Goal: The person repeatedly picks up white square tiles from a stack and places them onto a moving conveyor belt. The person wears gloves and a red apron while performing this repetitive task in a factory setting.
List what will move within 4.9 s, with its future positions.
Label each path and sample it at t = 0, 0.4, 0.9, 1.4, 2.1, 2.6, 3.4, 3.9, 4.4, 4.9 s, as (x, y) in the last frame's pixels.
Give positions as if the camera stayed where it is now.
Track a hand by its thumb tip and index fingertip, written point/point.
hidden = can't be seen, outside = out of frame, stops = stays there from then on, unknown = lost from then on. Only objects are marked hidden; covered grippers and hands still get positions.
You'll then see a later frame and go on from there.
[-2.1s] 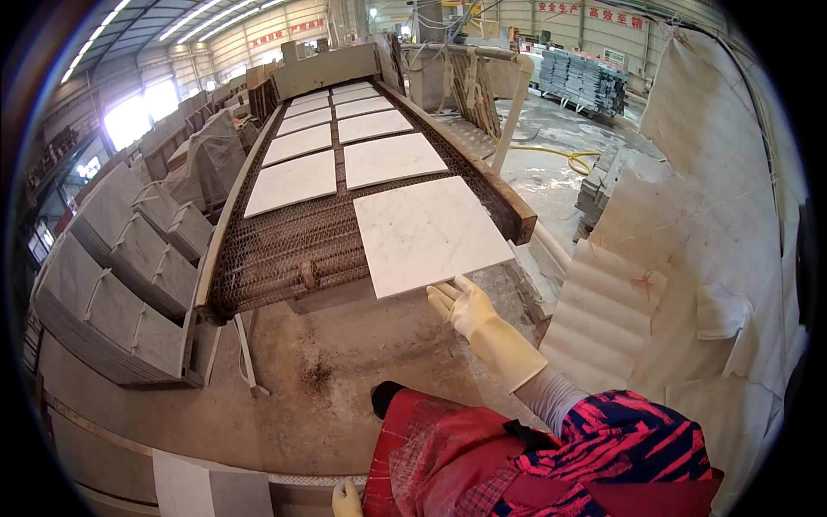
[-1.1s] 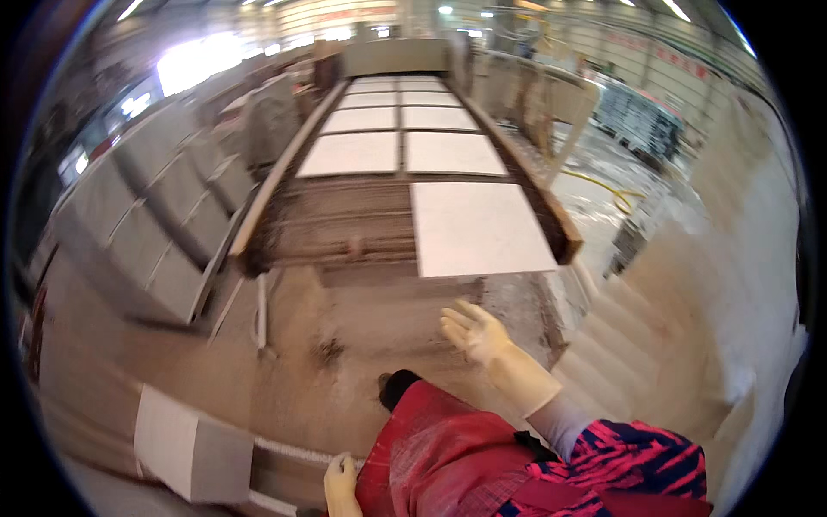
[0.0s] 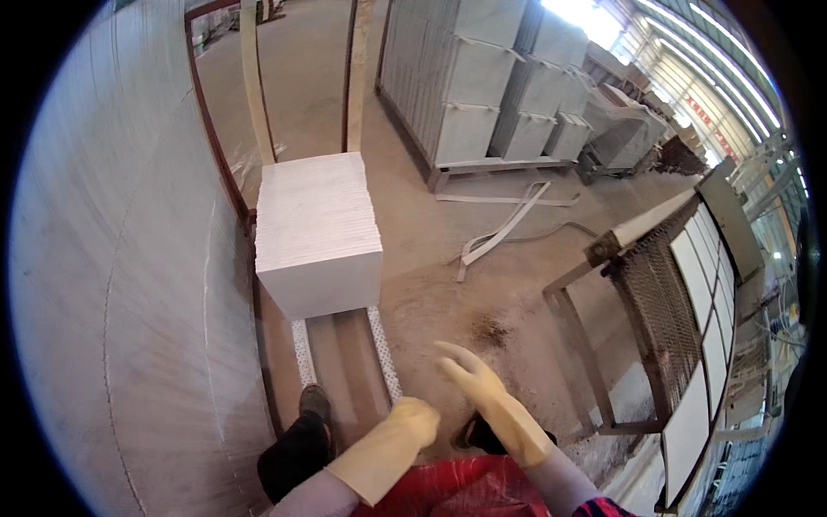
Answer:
white square marble tile: (323, 284) (323, 284) (314, 283) (317, 289) (318, 289) (333, 343) (451, 383) (668, 363) (667, 333) (661, 332)
left hand: (430, 425)/(424, 422) (437, 429)/(436, 427) (439, 442)/(439, 440) (437, 445)/(439, 441) (442, 442)/(443, 439) (446, 444)/(442, 429) (408, 412)/(392, 412) (402, 409)/(387, 400) stops
right hand: (447, 362)/(442, 344) (339, 286)/(327, 258) (336, 290)/(326, 258) (341, 287)/(327, 269) (337, 280)/(335, 274) (362, 359)/(354, 346) (458, 406)/(459, 398) (672, 419)/(662, 405) (672, 381)/(662, 373) (661, 406)/(652, 390)

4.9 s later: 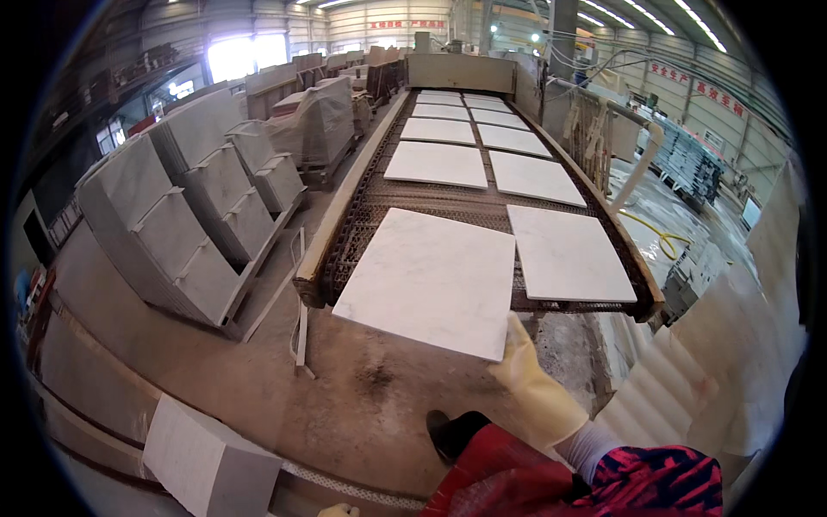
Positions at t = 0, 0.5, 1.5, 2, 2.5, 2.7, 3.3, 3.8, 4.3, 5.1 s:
white square marble tile: (433, 279) (435, 270) (434, 253) (434, 231) (435, 222) (435, 224) (439, 205) stops
white square marble tile: (244, 485) (244, 485) (244, 485) (244, 485) (244, 485) (244, 485) (244, 485) (246, 491) (258, 491) (368, 490)
left hand: (359, 511)/(350, 510) (356, 507)/(348, 507) (355, 504)/(348, 502) (360, 504)/(353, 501) (364, 509)/(359, 505) (365, 510)/(359, 507) outside outside outside outside
right hand: (511, 317)/(488, 315) (486, 328)/(464, 333) (426, 305)/(416, 282) (428, 275)/(420, 253) (435, 265)/(429, 243) (432, 270)/(427, 249) (286, 496)/(262, 485) (233, 489)/(208, 482) (251, 488)/(234, 488) (361, 507)/(366, 498)

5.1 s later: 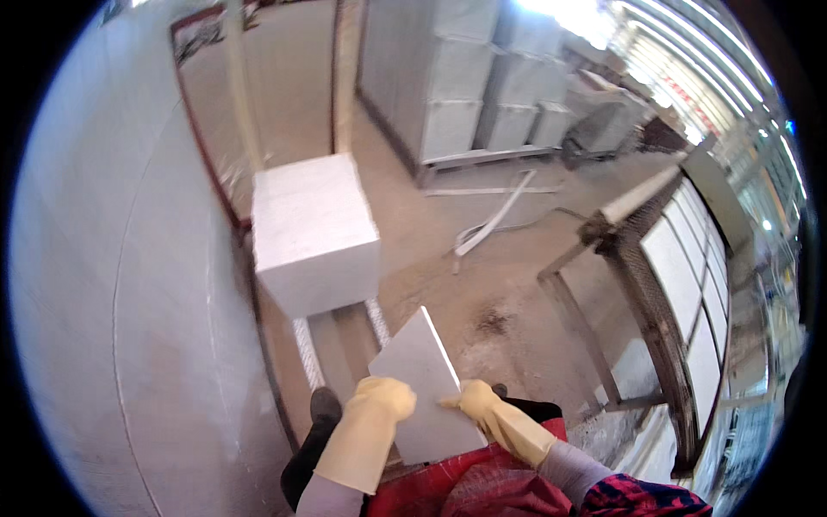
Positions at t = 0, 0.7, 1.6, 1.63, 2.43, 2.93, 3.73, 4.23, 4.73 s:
white square marble tile: (426, 390) (593, 414) (631, 433) (631, 431) (630, 430) (626, 427) (632, 426) (642, 426) (644, 426)
left hand: (410, 396)/(398, 399) (550, 419)/(544, 420) (641, 416)/(633, 417) (640, 415)/(631, 416) (646, 412)/(638, 416) (644, 412)/(636, 415) (536, 406)/(529, 419) (416, 401)/(428, 427) (426, 427)/(416, 428)
right hand: (441, 401)/(445, 397) (671, 469)/(659, 459) (679, 480)/(669, 470) (678, 480)/(668, 470) (642, 491)/(633, 473) (617, 476)/(618, 463) (638, 472)/(632, 458) stops

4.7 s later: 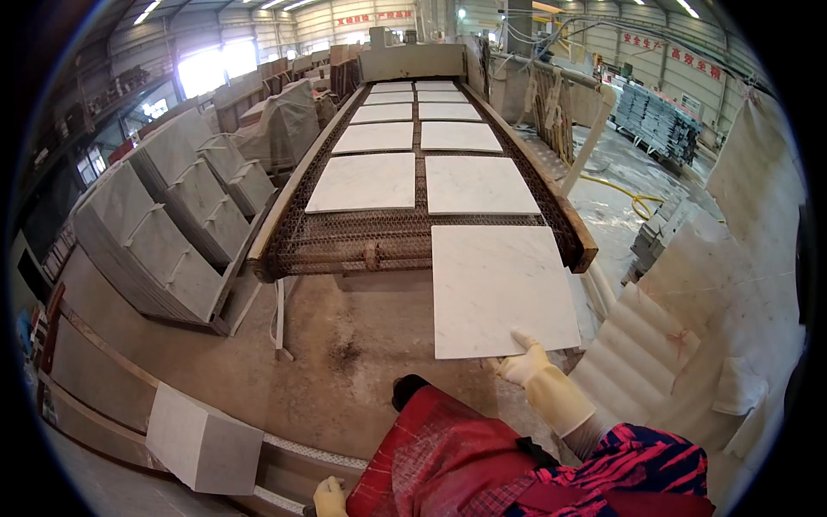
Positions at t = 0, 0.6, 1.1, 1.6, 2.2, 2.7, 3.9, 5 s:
white square marble tile: (501, 290) (499, 288) (497, 285) (498, 283) (497, 280) (497, 276) stops
left hand: (336, 480)/(342, 484) (348, 481)/(347, 481) (348, 481)/(347, 480) (348, 479)/(347, 478) (350, 480)/(348, 477) stops
right hand: (515, 332)/(502, 330) (511, 331)/(500, 328) (510, 329)/(499, 325) (510, 324)/(501, 321) (509, 321)/(499, 318) (508, 318)/(499, 316) (506, 312)/(501, 308) (510, 309)/(508, 304)

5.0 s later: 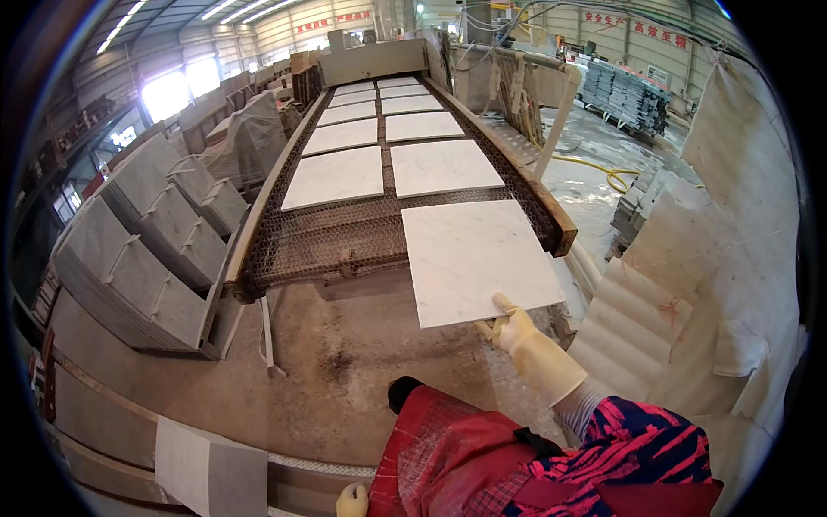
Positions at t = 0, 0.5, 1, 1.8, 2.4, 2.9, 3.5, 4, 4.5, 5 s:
white square marble tile: (477, 260) (476, 259) (476, 257) (475, 253) (475, 251) (475, 249) (473, 247) stops

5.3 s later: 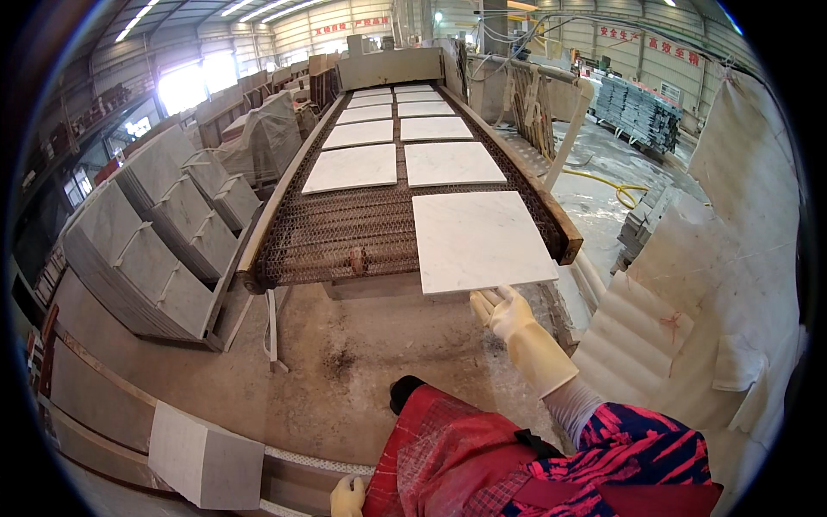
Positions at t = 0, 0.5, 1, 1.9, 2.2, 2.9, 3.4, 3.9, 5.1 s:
white square marble tile: (233, 472) (233, 472) (233, 472) (233, 472) (233, 472) (233, 472) (233, 472) (235, 478) (272, 485)
left hand: (359, 478)/(354, 476) (359, 478)/(354, 477) (359, 478)/(355, 476) (363, 475)/(358, 474) (353, 471)/(351, 467) (328, 466)/(329, 471) stops
right hand: (505, 286)/(488, 287) (504, 285)/(486, 287) (494, 295)/(482, 291) (447, 372)/(443, 360) (438, 366)/(431, 354) (273, 439)/(265, 434) (221, 460)/(200, 455) (222, 463)/(202, 456) (265, 468)/(266, 468)

